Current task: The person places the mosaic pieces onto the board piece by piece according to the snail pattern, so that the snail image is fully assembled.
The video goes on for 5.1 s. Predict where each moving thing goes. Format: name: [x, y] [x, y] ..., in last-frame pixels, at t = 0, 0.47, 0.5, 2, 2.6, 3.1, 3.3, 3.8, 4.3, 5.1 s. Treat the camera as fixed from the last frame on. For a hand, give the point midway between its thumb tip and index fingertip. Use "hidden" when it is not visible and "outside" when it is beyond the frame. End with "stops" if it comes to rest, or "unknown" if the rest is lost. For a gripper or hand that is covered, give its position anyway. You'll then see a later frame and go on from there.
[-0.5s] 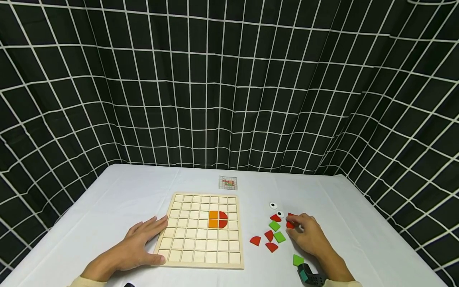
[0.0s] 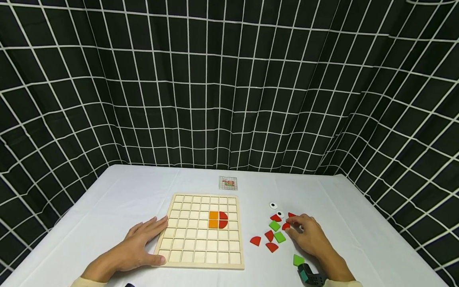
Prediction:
red quarter-circle tile: [286, 226] [287, 219] [287, 218] [212, 200] [204, 207] [203, 214] stops
right hand: [291, 227] [292, 220] [292, 219] [218, 199] [209, 207] [208, 213] [208, 213] [208, 214] [210, 204] [265, 188]

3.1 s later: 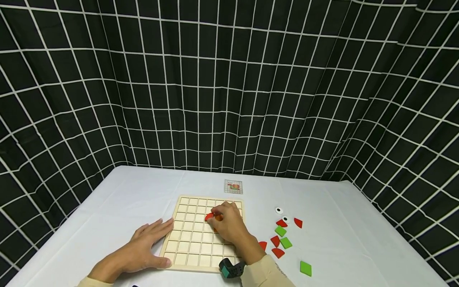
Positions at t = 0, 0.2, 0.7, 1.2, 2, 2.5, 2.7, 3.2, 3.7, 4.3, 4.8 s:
right hand: [214, 216] [213, 216] [214, 217] [216, 206] [273, 192] [295, 196] [302, 199] [304, 208] [303, 215] [302, 223] [303, 217]

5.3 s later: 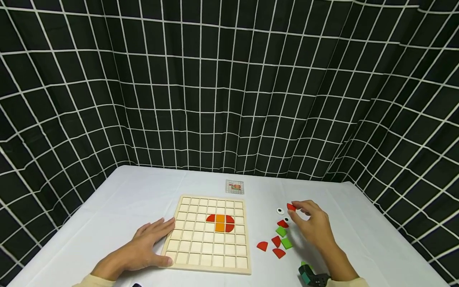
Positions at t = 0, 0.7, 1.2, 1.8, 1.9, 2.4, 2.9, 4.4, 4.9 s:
red quarter-circle tile: [291, 207] [258, 200] [229, 203] [210, 212] [209, 215] [210, 222] [210, 225] stops
right hand: [295, 208] [261, 202] [232, 204] [213, 213] [212, 215] [212, 222] [213, 227] [222, 213] [255, 209]

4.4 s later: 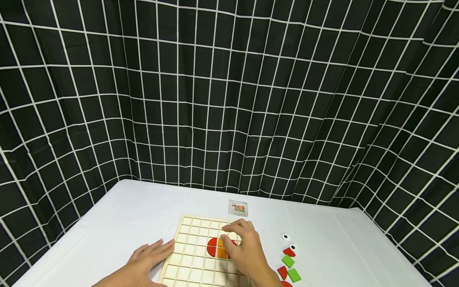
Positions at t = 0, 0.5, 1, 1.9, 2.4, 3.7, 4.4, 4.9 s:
green square tile: outside outside outside outside outside outside [283, 253] [249, 244]
right hand: [226, 235] [261, 232] [298, 236] [311, 264] [315, 281] outside [282, 254] [250, 245]

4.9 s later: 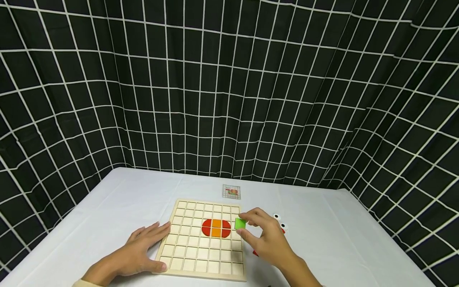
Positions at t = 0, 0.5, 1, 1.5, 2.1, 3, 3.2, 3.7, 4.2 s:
green square tile: [240, 224] [222, 227] [217, 239] [216, 241] stops
right hand: [242, 226] [223, 230] [219, 239] [216, 242] [229, 233] [270, 240] [277, 244] [279, 251] [274, 261]

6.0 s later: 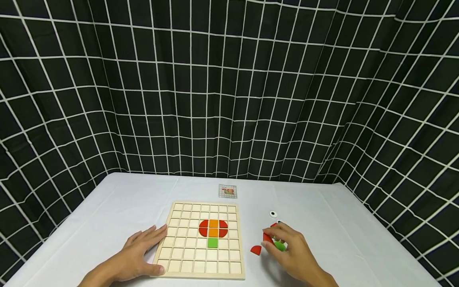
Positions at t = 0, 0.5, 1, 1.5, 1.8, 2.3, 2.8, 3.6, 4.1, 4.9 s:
red quarter-circle tile: [268, 238] [254, 233] [239, 230] [229, 231] [226, 233] [223, 240] [222, 239] [223, 243] stops
right hand: [267, 240] [253, 233] [238, 231] [228, 229] [226, 232] [222, 240] [223, 239] [261, 225] [278, 227] [282, 245]

